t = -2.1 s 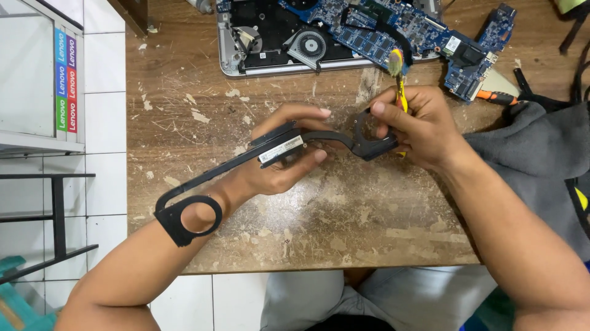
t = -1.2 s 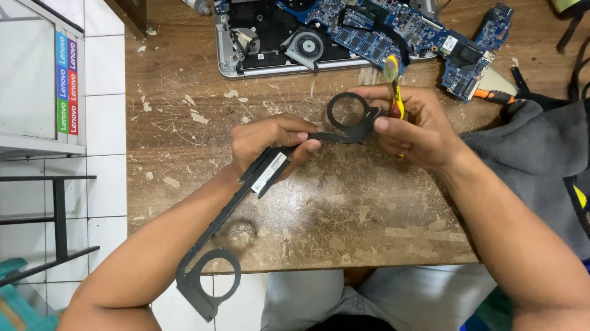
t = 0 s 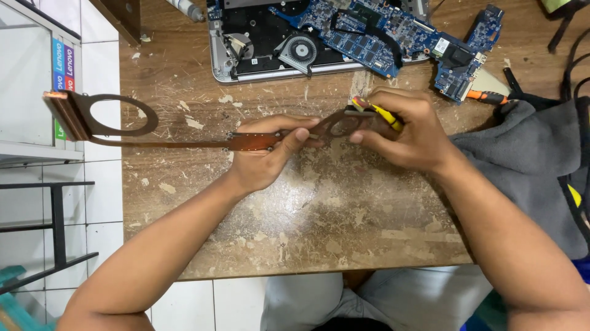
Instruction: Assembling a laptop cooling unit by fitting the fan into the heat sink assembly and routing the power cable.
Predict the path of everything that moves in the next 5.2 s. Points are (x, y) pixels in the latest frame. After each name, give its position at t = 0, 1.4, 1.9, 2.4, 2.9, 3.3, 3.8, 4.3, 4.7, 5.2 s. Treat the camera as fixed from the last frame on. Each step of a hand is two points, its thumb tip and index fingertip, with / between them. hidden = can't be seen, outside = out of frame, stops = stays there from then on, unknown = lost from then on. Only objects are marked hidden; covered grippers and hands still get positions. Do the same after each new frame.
black heat sink with two ring covers: (254, 142) (272, 173) (300, 186) (301, 189) (301, 189) (295, 207) (291, 206) (280, 201) (271, 189) (268, 170)
yellow toothbrush: (387, 117) (406, 93) (396, 103) (399, 106) (392, 101) (386, 111) (391, 110) (391, 106) (392, 104) (372, 107)
left hand: (305, 133)/(316, 127) (324, 149)/(329, 140) (326, 162)/(326, 147) (323, 168)/(323, 152) (330, 167)/(324, 151) (335, 186)/(326, 163) (340, 182)/(325, 162) (329, 173)/(312, 161) (326, 176)/(311, 163) (320, 170)/(309, 155)
right hand: (348, 137)/(355, 121) (386, 78)/(393, 106) (377, 94)/(379, 102) (378, 109)/(392, 114) (364, 109)/(365, 97) (363, 117)/(353, 122) (367, 116)/(353, 124) (375, 111)/(358, 108) (367, 113)/(354, 106) (357, 104)/(356, 98)

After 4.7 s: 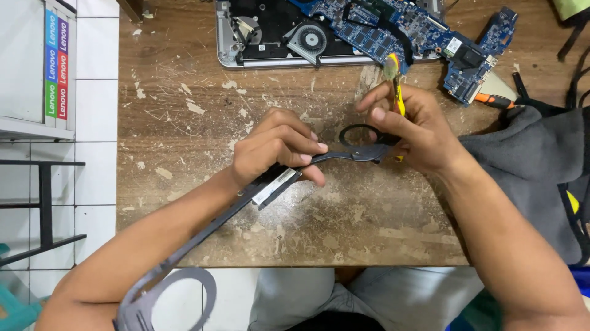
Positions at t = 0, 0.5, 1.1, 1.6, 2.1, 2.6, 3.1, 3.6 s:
black heat sink with two ring covers: (270, 184) (269, 165) (270, 151) (274, 154) (274, 153) (271, 153) (274, 151) (277, 147)
yellow toothbrush: (399, 105) (378, 106) (369, 116) stops
left hand: (328, 175)/(313, 161) (323, 168)/(312, 153) (320, 158)/(311, 143) (326, 165)/(317, 148) (324, 160)/(316, 148) (325, 161)/(316, 148) (322, 164)/(315, 143) (318, 165)/(314, 146)
right hand: (373, 113)/(360, 104) (362, 103)/(362, 96) (354, 148)/(360, 136) (350, 148)/(357, 157) (350, 143)/(360, 154) (355, 145)/(356, 159) (348, 163)/(361, 145) (346, 171)/(366, 150)

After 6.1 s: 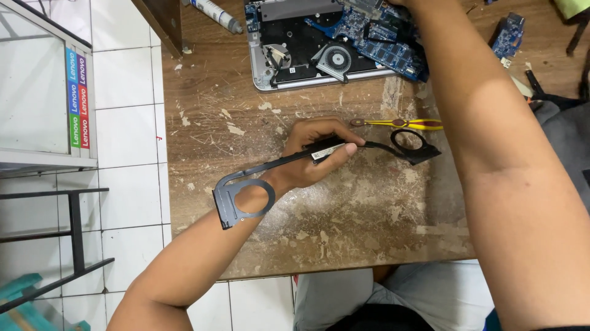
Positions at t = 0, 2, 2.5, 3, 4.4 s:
black heat sink with two ring covers: (324, 149) (324, 164) (356, 165) (368, 154) (358, 186)
left hand: (356, 145)/(363, 145) (355, 165)/(361, 165) (386, 166)/(391, 163) (397, 160)/(389, 135) (394, 155)/(391, 143)

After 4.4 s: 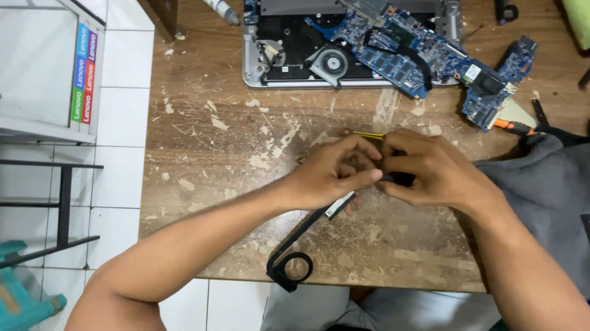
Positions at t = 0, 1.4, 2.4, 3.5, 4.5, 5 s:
black heat sink with two ring covers: (336, 201) (300, 191) (299, 190) (304, 199) (306, 205) (303, 200)
small laptop cooling fan: (330, 64) (336, 65) (405, 160) (370, 154) stops
left hand: (377, 174)/(378, 160) (343, 163)/(370, 148) (358, 153)/(371, 148) (359, 159)/(373, 151) (360, 164)/(370, 140) (359, 153)/(366, 128)
right hand: (375, 179)/(388, 176) (343, 98)/(314, 48) (407, 185)/(393, 135) (406, 157)/(388, 138) (394, 148)/(392, 142) (394, 137)/(392, 139)

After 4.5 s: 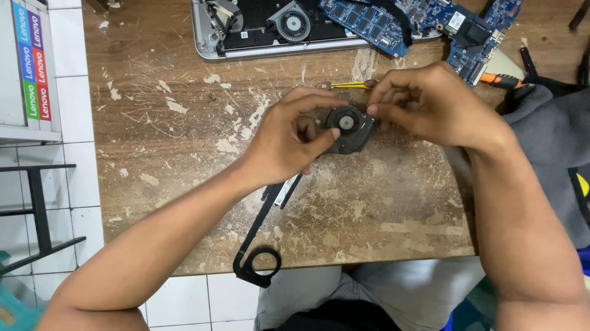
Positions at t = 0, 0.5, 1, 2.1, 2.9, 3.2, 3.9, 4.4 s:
small laptop cooling fan: (348, 125) (344, 122) (340, 113) stops
left hand: (336, 137)/(345, 109) (332, 125)/(338, 95) (331, 122)/(336, 89) (334, 123)/(340, 86) (333, 125)/(339, 87) (331, 116)/(339, 75) (333, 120)/(339, 75) (333, 122)/(339, 78)
right hand: (372, 115)/(369, 108) (370, 103)/(368, 106) (373, 92)/(370, 96) (365, 122)/(360, 97) (363, 119)/(358, 96) (364, 118)/(358, 95) (365, 119)/(356, 99) (365, 119)/(357, 103)

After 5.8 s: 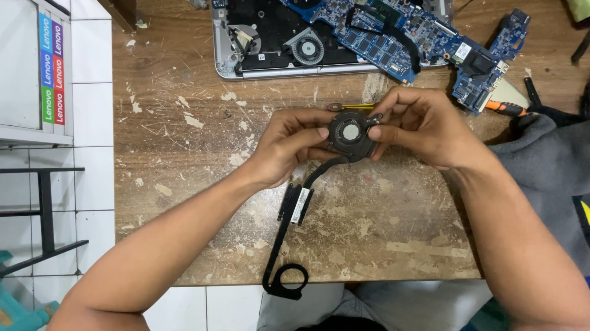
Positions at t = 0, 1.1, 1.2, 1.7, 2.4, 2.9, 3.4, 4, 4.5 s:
black heat sink with two ring covers: (296, 204) (307, 204) (306, 205) (305, 203) (308, 43) (328, 122) (362, 205) (421, 179) (433, 172)
small laptop cooling fan: (350, 133) (335, 131) (335, 131) (331, 129) (280, 104) (306, 134) (339, 204) (338, 155) (331, 133)
left hand: (326, 130)/(347, 117) (329, 118)/(332, 98) (331, 118)/(333, 98) (330, 118)/(329, 102) (293, 102)/(269, 67) (300, 103)/(331, 110) (367, 176)/(375, 194) (355, 171)/(350, 129) (353, 154)/(349, 117)
right hand: (374, 136)/(370, 127) (384, 129)/(382, 112) (384, 128)/(382, 113) (389, 118)/(384, 107) (435, 73)/(440, 62) (395, 156)/(376, 125) (353, 149)/(342, 137) (386, 129)/(371, 128) (380, 129)/(370, 121)

